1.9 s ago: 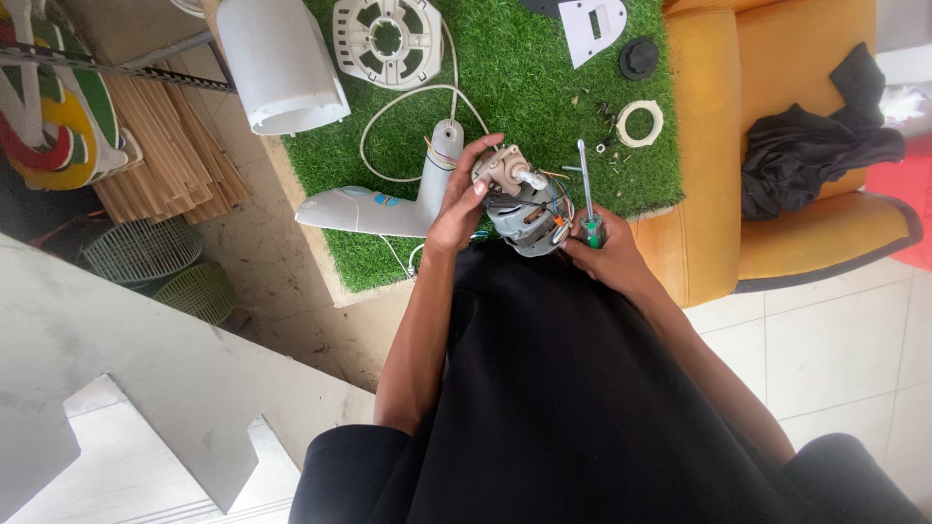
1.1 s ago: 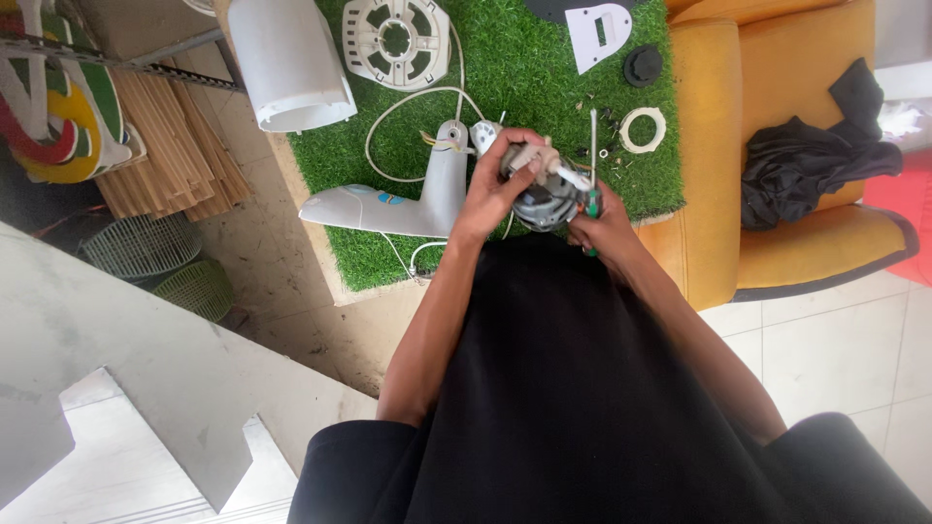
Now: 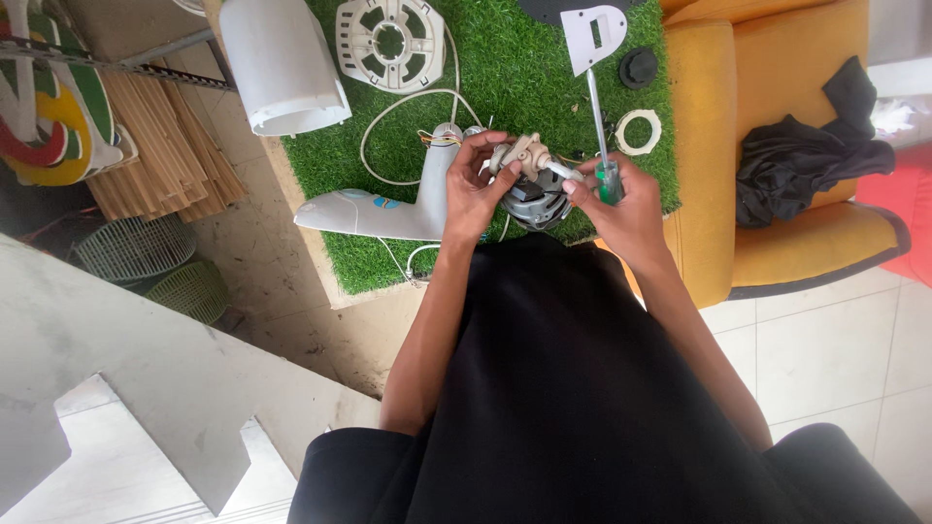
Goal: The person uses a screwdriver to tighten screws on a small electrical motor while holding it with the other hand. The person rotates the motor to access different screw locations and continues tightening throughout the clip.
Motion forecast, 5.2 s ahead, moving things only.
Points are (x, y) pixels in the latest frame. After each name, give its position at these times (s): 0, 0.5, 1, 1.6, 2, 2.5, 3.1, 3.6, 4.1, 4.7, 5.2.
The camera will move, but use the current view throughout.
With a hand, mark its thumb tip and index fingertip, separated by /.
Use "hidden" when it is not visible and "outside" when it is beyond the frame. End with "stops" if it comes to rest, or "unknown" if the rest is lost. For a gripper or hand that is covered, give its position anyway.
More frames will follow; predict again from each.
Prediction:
electric fan motor with beige gearbox: (533, 185) (532, 188) (516, 203) (518, 200) (516, 200) (514, 200) (522, 201) (525, 200) (520, 199) stops
green-handled screwdriver: (603, 151) (605, 151) (575, 182) (590, 173) (570, 178) (558, 182) (581, 172) (596, 147) (570, 150) (577, 138) (577, 138)
red cloth: hidden hidden hidden hidden hidden hidden hidden hidden hidden (565, 176) (558, 159)
left hand: (519, 165)/(504, 137) (515, 171)/(498, 141) (498, 197)/(478, 151) (503, 195)/(485, 148) (501, 195)/(493, 153) (500, 194)/(493, 155) (506, 192)/(502, 155) (503, 188)/(500, 155) (495, 184)/(491, 154) (491, 183)/(487, 150) (490, 190)/(484, 157)
right hand: (566, 185)/(578, 174) (571, 178)/(575, 174) (540, 214)/(550, 198) (553, 204)/(560, 200) (541, 209)/(551, 194) (533, 213)/(549, 197) (542, 208)/(558, 197) (588, 179)/(601, 157) (591, 172)/(605, 154) (719, 165)/(711, 156) (584, 178)/(594, 141)

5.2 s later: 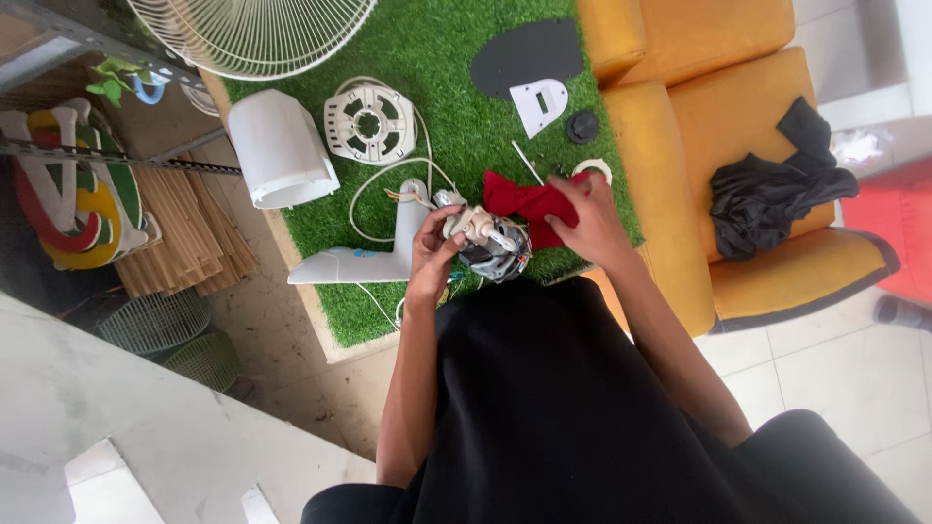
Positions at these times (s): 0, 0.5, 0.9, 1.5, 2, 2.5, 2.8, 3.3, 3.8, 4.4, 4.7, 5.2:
electric fan motor with beige gearbox: (489, 243) (491, 238) (489, 233) (488, 243) (497, 240) (509, 241) (510, 242) (488, 245) (478, 244) stops
green-handled screwdriver: (536, 176) (536, 176) (536, 176) (536, 176) (536, 176) (556, 193) (555, 188) (669, 229) (565, 265) (534, 302) (533, 288) (523, 275)
red cloth: (530, 205) (496, 60) (436, 17) stops
left hand: (464, 237)/(458, 209) (465, 229)/(457, 203) (467, 225)/(459, 199) (462, 228)/(459, 203) (467, 225)/(459, 200) (472, 222)/(481, 208) (472, 219)/(482, 206) (455, 222)/(460, 205) (449, 232)/(452, 204) (453, 229)/(455, 201) (447, 233)/(451, 207) (443, 239)/(450, 210)
right hand: (551, 220)/(554, 187) (550, 93)/(550, 64) (542, 218)/(533, 213) (514, 245)/(513, 244) (551, 251)/(546, 241) (574, 240)/(586, 215) (579, 229)/(580, 219) (636, 277)/(626, 249) (557, 310)/(545, 300) (540, 341)/(549, 320) (543, 321)/(553, 300) (535, 309)/(542, 289)

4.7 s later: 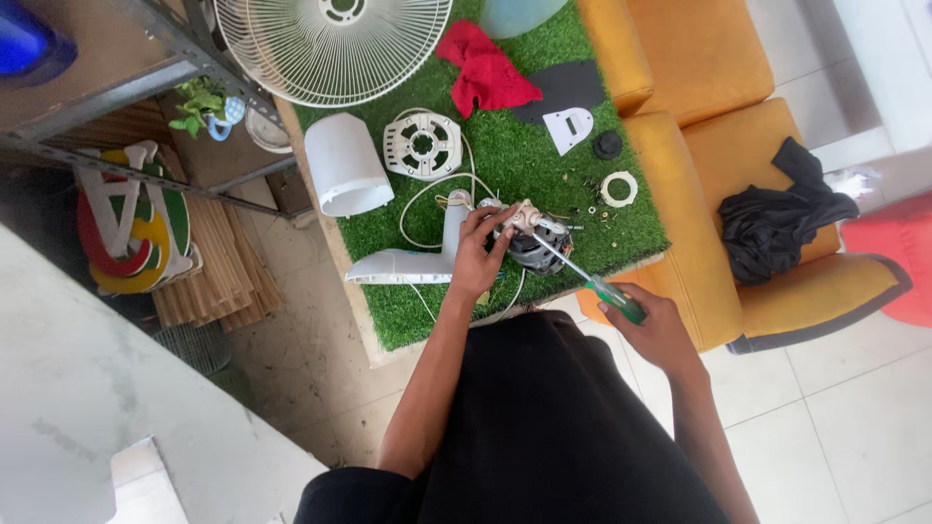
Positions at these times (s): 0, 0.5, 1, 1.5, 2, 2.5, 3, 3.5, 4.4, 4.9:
electric fan motor with beige gearbox: (536, 239) (539, 242) (538, 237) (541, 237) (561, 231) (552, 235) (540, 228) (532, 240) stops
green-handled screwdriver: (590, 279) (577, 269) (573, 257) (586, 254) (667, 262) (657, 241) (609, 255) (594, 264) (585, 273) (584, 274)
left hand: (511, 231)/(514, 208) (508, 236)/(514, 211) (509, 236)/(516, 209) (509, 235)/(516, 208) (530, 234)/(531, 206) (533, 232)/(519, 211) (524, 231)/(514, 192) (508, 241)/(513, 206) (513, 237)/(512, 206) (513, 235)/(512, 204)
right hand: (603, 307)/(609, 291) (595, 295)/(598, 281) (598, 280)/(594, 255) (620, 262)/(619, 246) (689, 212)/(687, 235) (715, 205)/(693, 214) (664, 233)/(634, 239) (627, 271)/(615, 255) (613, 284)/(603, 270) (614, 286)/(603, 270)

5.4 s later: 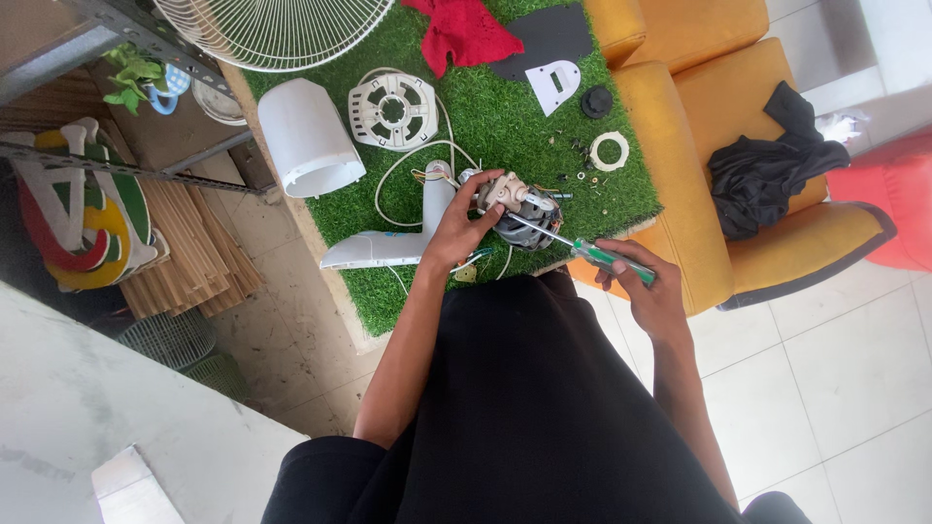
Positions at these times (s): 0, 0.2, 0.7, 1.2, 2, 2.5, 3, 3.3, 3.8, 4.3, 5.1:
right hand: (611, 261)/(600, 244) (611, 261)/(600, 246) (608, 256)/(597, 239) (609, 255)/(598, 239) (616, 246)/(598, 236) (604, 255)/(595, 240) (595, 268)/(592, 243) (590, 278)/(591, 248) (594, 265)/(584, 244) (587, 270)/(584, 243) (589, 274)/(580, 246)

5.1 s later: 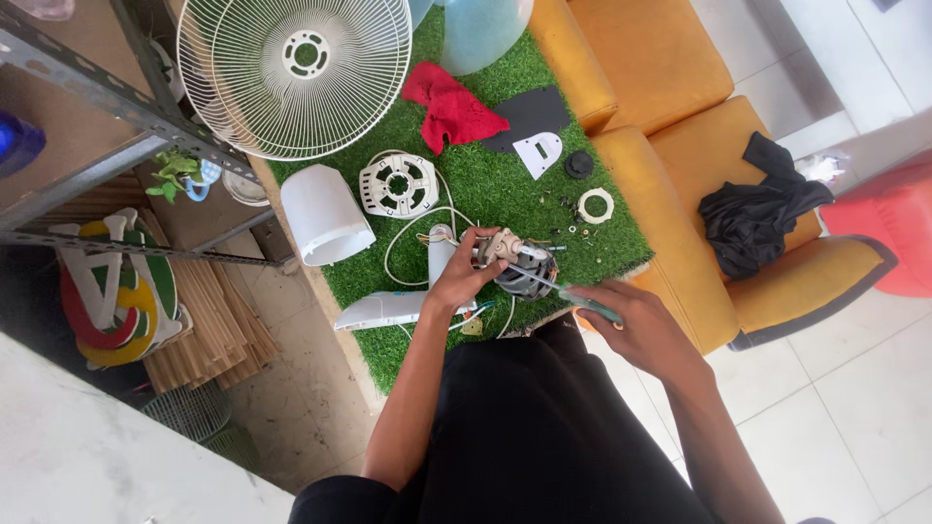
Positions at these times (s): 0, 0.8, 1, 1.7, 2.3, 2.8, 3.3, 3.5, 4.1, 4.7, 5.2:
right hand: (582, 314)/(570, 289) (585, 294)/(582, 280) (588, 291)/(584, 283) (586, 287)/(588, 273) (601, 288)/(593, 277) (591, 294)/(588, 269) (599, 292)/(607, 269) (600, 286)/(601, 268) (597, 289)/(596, 269) (603, 285)/(595, 273) (602, 290)/(595, 278)

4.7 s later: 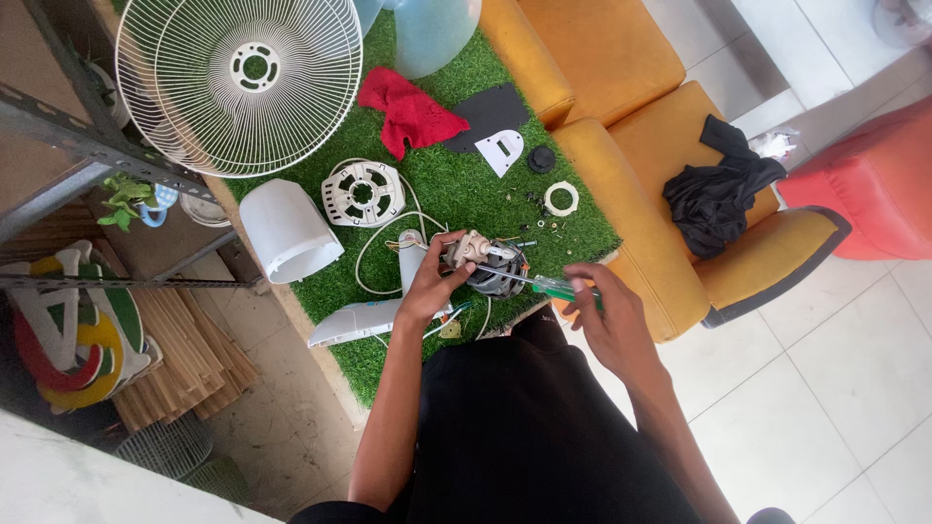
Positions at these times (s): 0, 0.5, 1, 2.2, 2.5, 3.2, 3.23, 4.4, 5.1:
green-handled screwdriver: (537, 284) (538, 282) (545, 287) (547, 285) (547, 290) (549, 289) (549, 291) (561, 286) (501, 246)
left hand: (475, 267)/(464, 236) (476, 264)/(470, 241) (480, 271)/(485, 258) (480, 267)/(484, 255) (479, 267)/(483, 255) (481, 267)/(484, 255) (481, 267)/(484, 255) (481, 266)/(485, 253) (490, 281)/(490, 246)
right hand: (573, 285)/(564, 273) (572, 290)/(565, 278) (576, 290)/(576, 273) (567, 302)/(574, 281) (575, 304)/(575, 286) (579, 293)/(577, 285) (580, 294)/(576, 288) (539, 312)/(543, 302) (493, 261)/(499, 251)

